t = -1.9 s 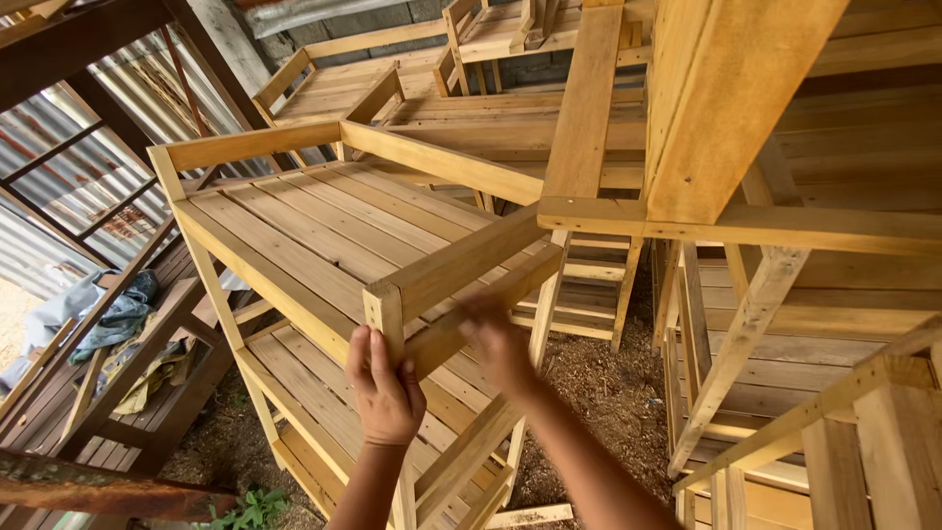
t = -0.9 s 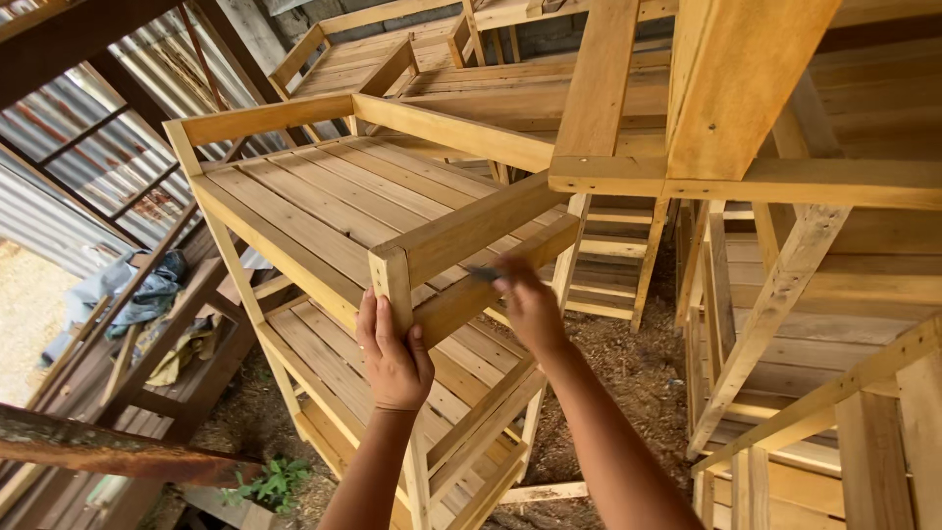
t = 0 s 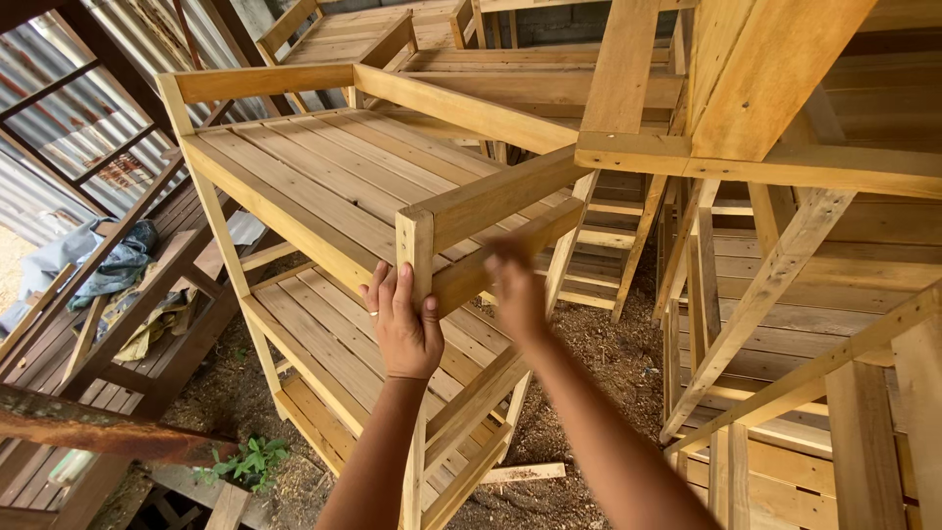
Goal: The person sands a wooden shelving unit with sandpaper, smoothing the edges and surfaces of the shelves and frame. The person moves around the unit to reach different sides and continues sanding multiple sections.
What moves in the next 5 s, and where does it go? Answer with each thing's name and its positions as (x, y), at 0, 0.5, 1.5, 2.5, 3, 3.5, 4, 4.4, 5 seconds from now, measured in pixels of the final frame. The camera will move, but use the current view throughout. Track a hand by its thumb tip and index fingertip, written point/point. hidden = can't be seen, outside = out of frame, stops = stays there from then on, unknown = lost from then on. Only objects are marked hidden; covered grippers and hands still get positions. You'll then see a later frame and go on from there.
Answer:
piece of sandpaper: (503, 250) (460, 299) (500, 269) (510, 262) (488, 290) (558, 269) (519, 260) (518, 270) (555, 237)
three-tier wooden shelving unit: (383, 253) (382, 248) (376, 247) (377, 244) (378, 246) (382, 242) (386, 236) stops
left hand: (429, 295)/(405, 263) (424, 301)/(399, 269) (422, 300)/(409, 274) stops
right hand: (493, 261)/(493, 264) (469, 305)/(483, 277) (503, 255)/(493, 279) (494, 256)/(488, 268) (484, 282)/(483, 273) (550, 254)/(555, 253) (513, 256)/(537, 246) (510, 267)/(530, 251) (546, 231)/(549, 234)

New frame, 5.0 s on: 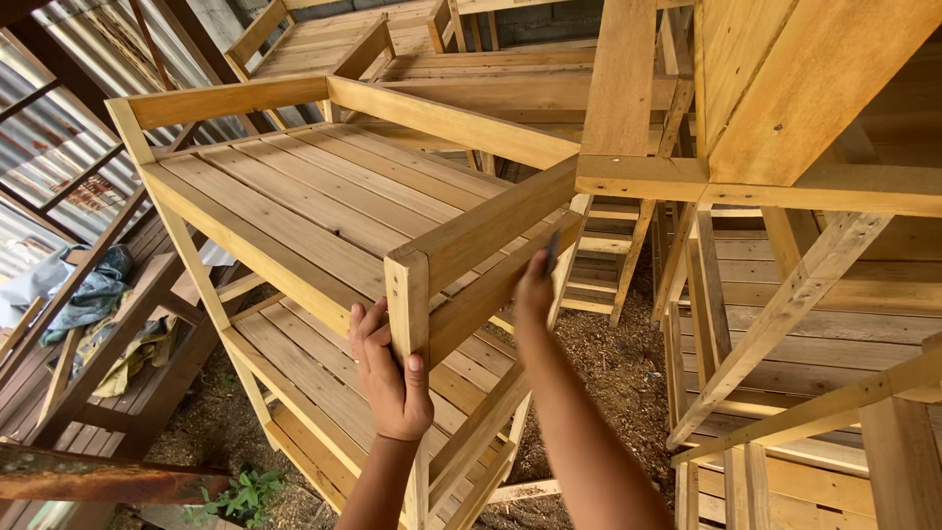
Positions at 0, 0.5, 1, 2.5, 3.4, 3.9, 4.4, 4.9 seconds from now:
piece of sandpaper: (551, 253) (537, 251) (551, 267) (543, 274) (478, 316) (447, 309) (480, 276) (494, 264)
right hand: (541, 249)/(543, 249) (536, 253)/(542, 251) (539, 270)/(524, 264) (537, 277)/(532, 279) (469, 330)/(481, 301) (461, 325)/(448, 308) (488, 277)/(476, 263) (479, 279)/(479, 274)

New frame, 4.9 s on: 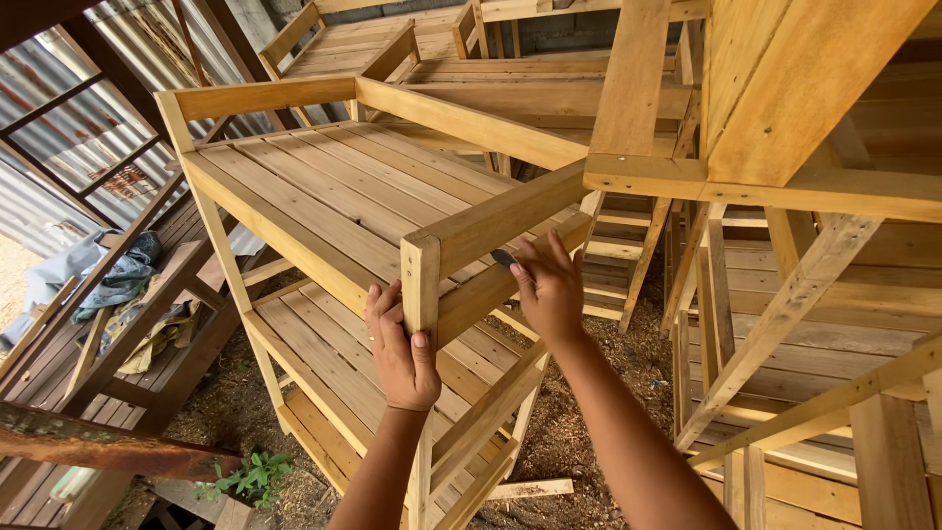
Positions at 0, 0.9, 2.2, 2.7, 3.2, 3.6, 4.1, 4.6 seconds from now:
piece of sandpaper: (505, 259) (461, 304) (516, 278) (410, 225) (405, 223) (494, 275) (453, 225) (460, 208)
three-tier wooden shelving unit: (386, 266) (385, 270) (389, 274) (384, 281) (372, 275) (371, 277) (368, 276) (367, 269)
left hand: (418, 326)/(412, 303) (421, 327)/(398, 296) (419, 326)/(405, 298) (391, 279)/(410, 284) (397, 269)/(416, 274) stops
right hand: (490, 273)/(491, 268) (475, 291)/(465, 276) (504, 282)/(496, 287) (392, 229)/(404, 185) (394, 223)/(399, 217) (486, 285)/(520, 222) (453, 225)/(480, 184) (460, 220)/(497, 176)

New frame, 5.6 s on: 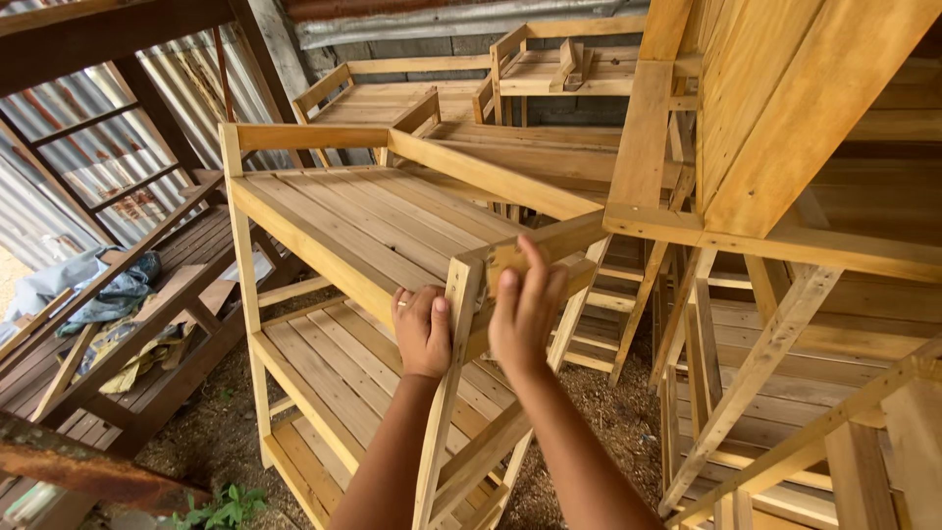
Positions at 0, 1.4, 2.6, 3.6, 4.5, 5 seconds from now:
piece of sandpaper: (508, 262) (430, 361) outside (177, 175) (217, 293) (172, 334)
three-tier wooden shelving unit: (405, 297) (320, 365) (129, 305) (183, 309) (173, 287) (180, 306)
left hand: (442, 293)/(450, 296) (299, 405)/(283, 399) outside (227, 355)/(204, 355) (150, 309)/(144, 312) (165, 341)/(186, 340)
right hand: (508, 277)/(522, 243) (432, 343)/(418, 334) outside (169, 161)/(158, 145) (220, 277)/(214, 253) (197, 340)/(157, 318)

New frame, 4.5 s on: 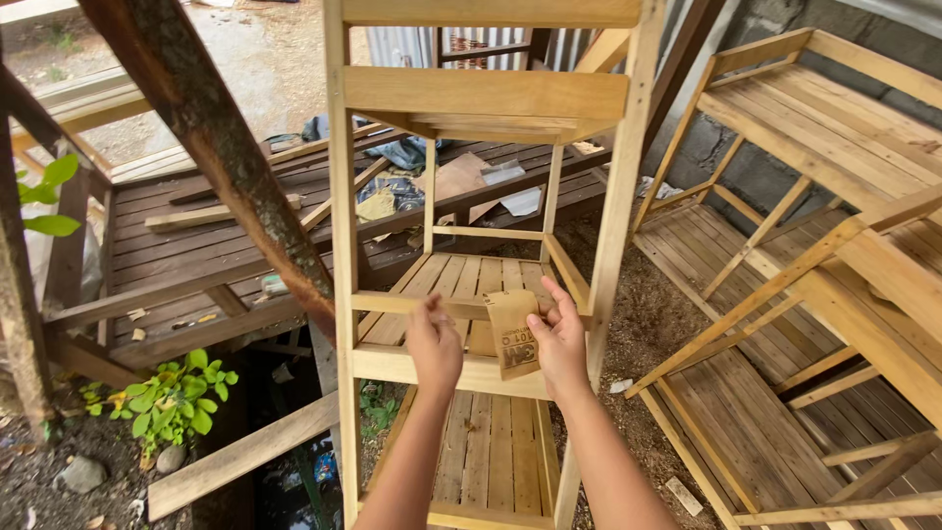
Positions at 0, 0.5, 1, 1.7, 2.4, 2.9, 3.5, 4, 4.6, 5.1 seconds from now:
piece of sandpaper: (514, 333) (450, 373) (540, 306) (425, 310) (390, 298) (412, 306) (392, 312) (396, 310) (391, 322) (588, 364)
three-tier wooden shelving unit: (478, 287) (468, 303) (454, 306) (459, 301) (470, 301) (467, 300) (470, 303) (470, 306) stops
left hand: (445, 303)/(437, 290) (433, 330)/(450, 340) (386, 299)/(343, 276) (370, 268)/(363, 275) (367, 277)/(363, 288) (366, 274)/(363, 287) (369, 279)/(365, 291) (368, 283)/(363, 290) (366, 286)/(359, 290) (364, 288)/(342, 277)
right hand: (529, 318)/(542, 280) (465, 392)/(449, 350) (517, 306)/(539, 318) (426, 315)/(415, 306) (396, 332)/(376, 306) (436, 329)/(409, 314) (410, 339)/(383, 323) (409, 341)/(385, 318) (396, 346)/(378, 323) (614, 384)/(603, 357)

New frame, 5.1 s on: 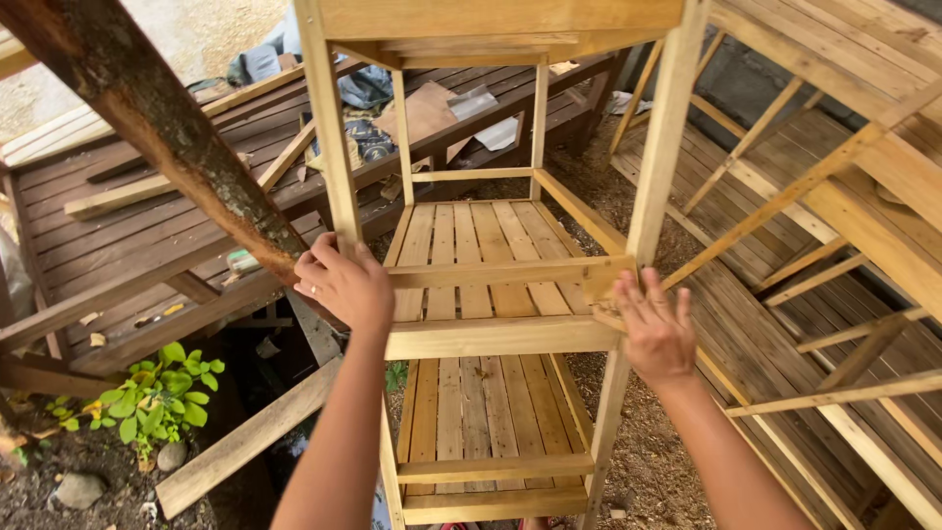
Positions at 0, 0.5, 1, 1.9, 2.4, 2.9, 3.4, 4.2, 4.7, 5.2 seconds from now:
piece of sandpaper: (609, 290) (623, 264) (648, 197) (625, 292) (646, 148) (629, 263) (624, 136) (634, 112) (638, 105) (641, 55)
three-tier wooden shelving unit: (483, 253) (487, 251) (493, 248) (487, 248) (496, 237) (504, 229) (488, 224) stops
left hand: (359, 241)/(331, 232) (555, 251)/(541, 244) (554, 253)/(546, 248) (559, 255)/(551, 240) (564, 242)/(556, 222) (557, 240)/(548, 228) (542, 242)/(517, 207) (543, 248)/(524, 212) stops
right hand: (637, 306)/(625, 280) (619, 247)/(653, 208) (621, 207)/(667, 153) (632, 279)/(639, 281) (656, 136)/(678, 123) (636, 247)/(637, 228) (649, 114)/(621, 118) (652, 69)/(604, 85) (655, 62)/(601, 87) (623, 59)/(644, 63)

